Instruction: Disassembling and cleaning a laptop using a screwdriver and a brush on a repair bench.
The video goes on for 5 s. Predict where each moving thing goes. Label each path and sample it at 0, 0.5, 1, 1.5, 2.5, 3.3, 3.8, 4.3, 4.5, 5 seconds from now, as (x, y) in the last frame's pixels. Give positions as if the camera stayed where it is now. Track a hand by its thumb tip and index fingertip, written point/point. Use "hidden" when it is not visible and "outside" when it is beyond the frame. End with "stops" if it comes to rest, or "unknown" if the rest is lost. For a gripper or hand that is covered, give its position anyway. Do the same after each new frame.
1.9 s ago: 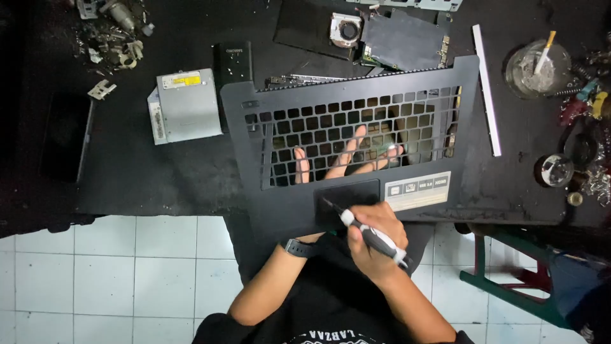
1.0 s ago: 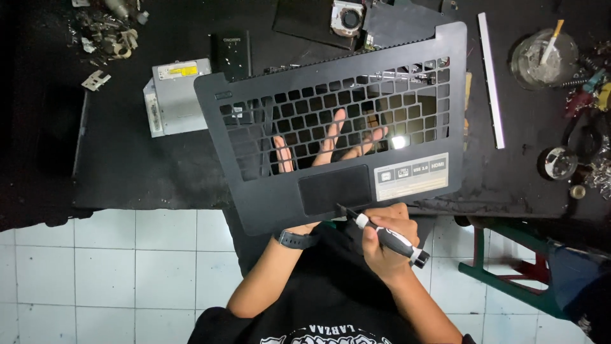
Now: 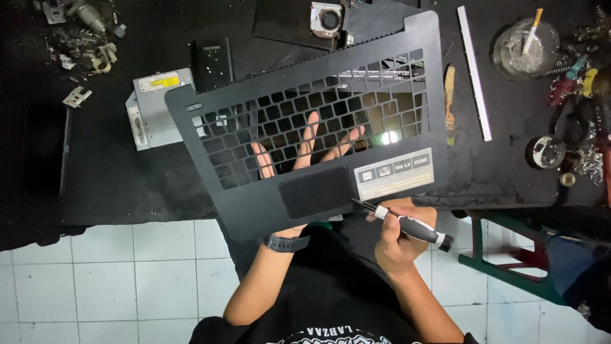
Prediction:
dark gray laptop top case with keyboard grid: (311, 129) (314, 130) (313, 136) (326, 141) (327, 137) (315, 140) (297, 144) (343, 83) (336, 87) (333, 92)
black and white screwdriver: (408, 225) (378, 236) (359, 241) (350, 229) (377, 220) (395, 218) (487, 190) (451, 156) (442, 155) (440, 152)
left hand: (315, 139)/(326, 122) (354, 155)/(366, 128) (362, 159)/(361, 126) (350, 158)/(355, 126) (309, 151)/(318, 130) (331, 161)/(355, 137) (289, 156)/(307, 119) (291, 181)/(285, 151) (292, 174)/(269, 138) (289, 167)/(264, 145)
right hand: (385, 211)/(386, 208) (355, 223)/(361, 219) (340, 234)/(348, 226) (328, 219)/(336, 211) (357, 207)/(366, 202) (371, 206)/(381, 200) (470, 179)/(474, 176) (428, 134)/(441, 145) (414, 129)/(433, 142) (406, 127)/(428, 137)

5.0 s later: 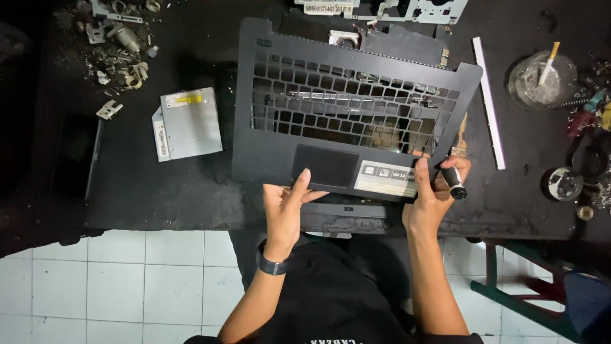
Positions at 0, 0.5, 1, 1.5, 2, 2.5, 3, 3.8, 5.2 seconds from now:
left hand: (301, 183)/(278, 160) (308, 189)/(299, 168) (326, 189)/(314, 167) (348, 189)/(326, 156) (333, 182)/(314, 152) (307, 178)/(300, 152) (308, 161)/(287, 138) (333, 168)/(297, 138) (333, 167)/(311, 142)
right hand: (418, 152)/(440, 164) (426, 154)/(446, 162) (424, 159)/(447, 170) (425, 162)/(447, 170) (426, 156)/(444, 169) (425, 163)/(443, 169) (422, 158)/(433, 183) (422, 163)/(442, 170) (421, 160)/(438, 161)

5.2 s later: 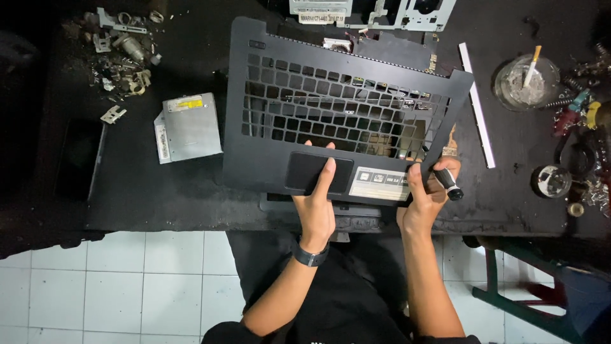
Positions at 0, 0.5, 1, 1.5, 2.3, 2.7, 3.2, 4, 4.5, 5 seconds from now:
left hand: (329, 163)/(307, 140) (307, 160)/(292, 140) (300, 164)/(283, 137) (332, 176)/(297, 135) (327, 170)/(290, 137) (303, 162)/(283, 139) (305, 159)/(285, 138) (349, 172)/(320, 143) (351, 171)/(326, 145) (349, 171)/(325, 147)
right hand: (413, 157)/(430, 157) (410, 158)/(423, 164) (416, 159)/(430, 164) (420, 163)/(439, 166) (417, 160)/(438, 164) (417, 163)/(435, 165) (411, 157)/(422, 168) (415, 162)/(434, 160) (410, 155)/(419, 172) (409, 159)/(425, 159)

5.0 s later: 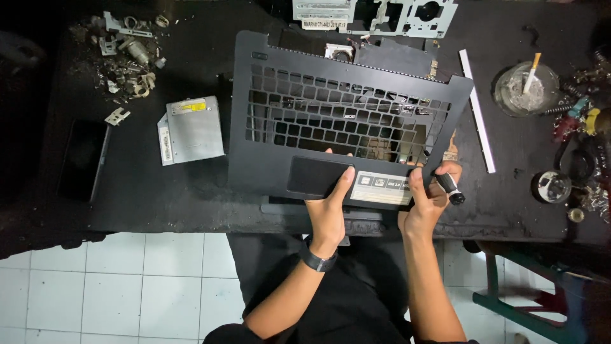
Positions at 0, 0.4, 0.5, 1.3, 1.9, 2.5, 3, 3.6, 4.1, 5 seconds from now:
dark gray laptop top case with keyboard grid: (343, 124) (342, 125) (342, 125) (344, 120) (344, 120) (345, 121) (342, 124) (342, 124) (344, 124) (243, 123)
left hand: (351, 174)/(327, 150) (352, 174)/(329, 150) (352, 174)/(329, 150) (357, 185)/(330, 150) (322, 173)/(305, 143) (298, 167)/(287, 142) (303, 163)/(286, 144) (330, 169)/(300, 145) (330, 169)/(304, 145) (281, 199)/(258, 172)
right hand: (411, 163)/(427, 163) (414, 165)/(431, 168) (413, 165)/(435, 167) (416, 167)/(438, 172) (418, 166)/(439, 171) (417, 161)/(431, 170) (411, 165)/(433, 164) (411, 162)/(420, 172) (412, 158)/(417, 178) (441, 166)/(432, 168)

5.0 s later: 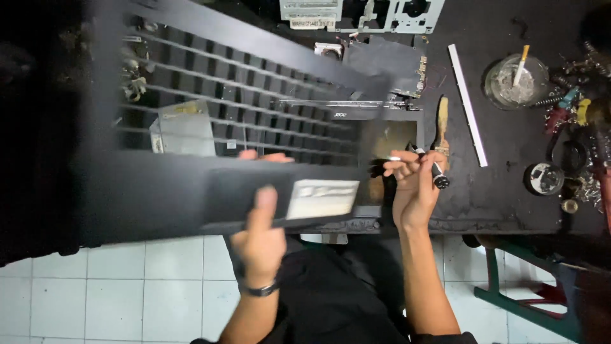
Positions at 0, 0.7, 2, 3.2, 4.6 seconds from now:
dark gray laptop top case with keyboard grid: (234, 124) (329, 162) (338, 160) stops
black and white screwdriver: (434, 171) (499, 192) (455, 180) (458, 170) (458, 170)
wooden-handled paintbrush: (442, 129) (442, 129) (442, 129) (265, 114) (412, 145)
left hand: (273, 199)/(249, 173) (346, 251)/(351, 180) (383, 235)/(393, 191) (384, 231)/(382, 194) (389, 228)/(391, 193)
right hand: (432, 161)/(424, 163) (480, 172)/(489, 173) (447, 142)/(466, 150) (271, 134)/(283, 129) (409, 148)/(411, 145)

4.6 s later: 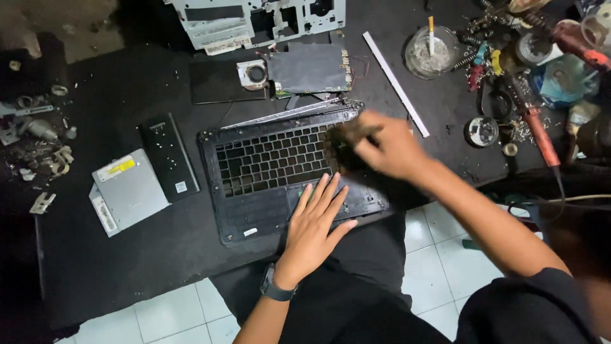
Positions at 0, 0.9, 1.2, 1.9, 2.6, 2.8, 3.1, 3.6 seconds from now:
wooden-handled paintbrush: (353, 137) (378, 180) (337, 165) (298, 157) (211, 179) (203, 208) (224, 139) (380, 107)
left hand: (357, 222)/(349, 188) (285, 222)/(279, 179) (272, 223)/(262, 180) (271, 225)/(261, 183) (325, 231)/(314, 194) (321, 230)/(310, 202) (324, 228)/(314, 192) (329, 226)/(320, 189)
right hand: (352, 139)/(354, 136) (371, 182)/(375, 179) (334, 181)/(340, 176) (302, 176)/(306, 171) (218, 189)/(219, 178) (212, 221)/(209, 211) (241, 148)/(224, 133) (379, 117)/(391, 112)

